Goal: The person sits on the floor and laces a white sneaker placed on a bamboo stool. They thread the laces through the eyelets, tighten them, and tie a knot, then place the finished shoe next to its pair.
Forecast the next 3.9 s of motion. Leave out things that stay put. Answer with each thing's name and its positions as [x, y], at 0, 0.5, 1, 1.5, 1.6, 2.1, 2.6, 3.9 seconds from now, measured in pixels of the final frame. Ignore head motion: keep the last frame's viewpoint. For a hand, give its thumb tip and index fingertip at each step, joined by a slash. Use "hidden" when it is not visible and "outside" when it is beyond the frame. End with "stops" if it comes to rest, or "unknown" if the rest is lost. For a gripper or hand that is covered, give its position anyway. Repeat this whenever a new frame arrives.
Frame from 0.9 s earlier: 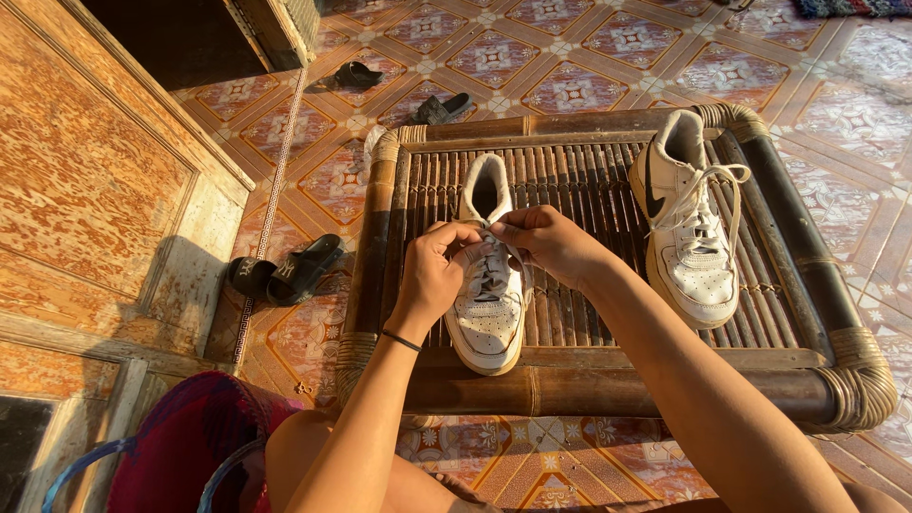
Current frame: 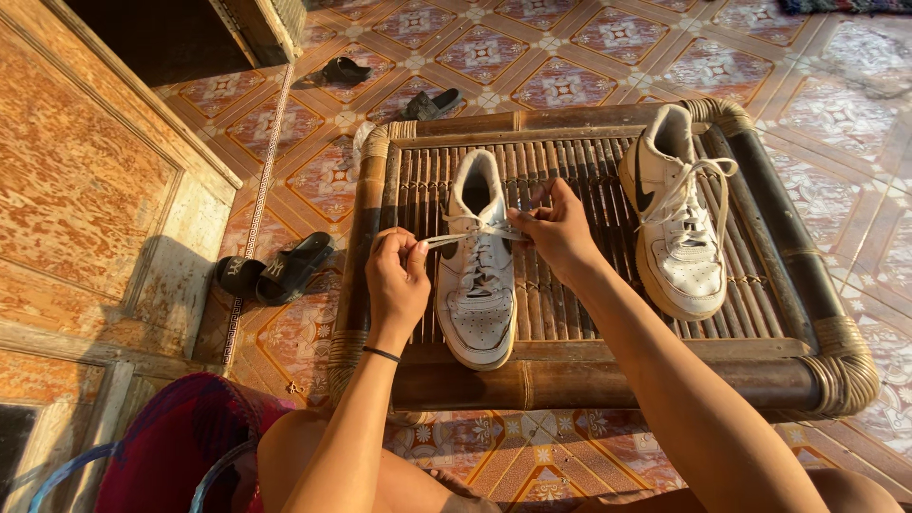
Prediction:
white sneaker with black swoosh: [477, 264] [486, 264] [486, 264] [516, 241] [517, 236] [566, 212] [580, 266] [605, 218]
left hand: [424, 241]/[414, 250] [469, 248]/[437, 200] [474, 287]/[437, 259] [387, 301]/[380, 262] [390, 307]/[399, 259] [418, 294]/[436, 264] [331, 212]/[442, 174] [399, 252]/[428, 244]
right hand: [516, 209]/[532, 198] [495, 234]/[500, 200] [541, 233]/[532, 227] [572, 243]/[555, 199] [579, 252]/[567, 198] [611, 290]/[604, 205] [748, 317]/[676, 253] [836, 239]/[678, 193]

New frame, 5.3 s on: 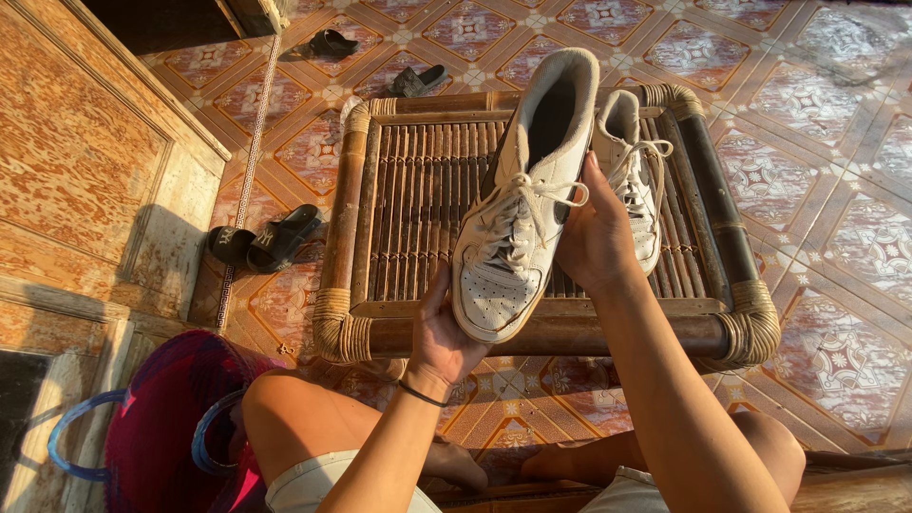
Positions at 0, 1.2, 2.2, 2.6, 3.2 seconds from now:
white sneaker with black swoosh: [524, 202] [564, 171] [504, 190] [473, 197] [471, 188]
white sneaker with black swoosh: [630, 182] [651, 179] [582, 187] [539, 192] [539, 196]
left hand: [438, 265]/[482, 255] [516, 216]/[530, 211] [459, 237]/[476, 231] [443, 240]/[444, 254] [480, 275]/[438, 234]
right hand: [594, 160]/[548, 146] [678, 206]/[701, 186] [546, 274]/[615, 214] [511, 276]/[579, 220] [508, 284]/[574, 236]

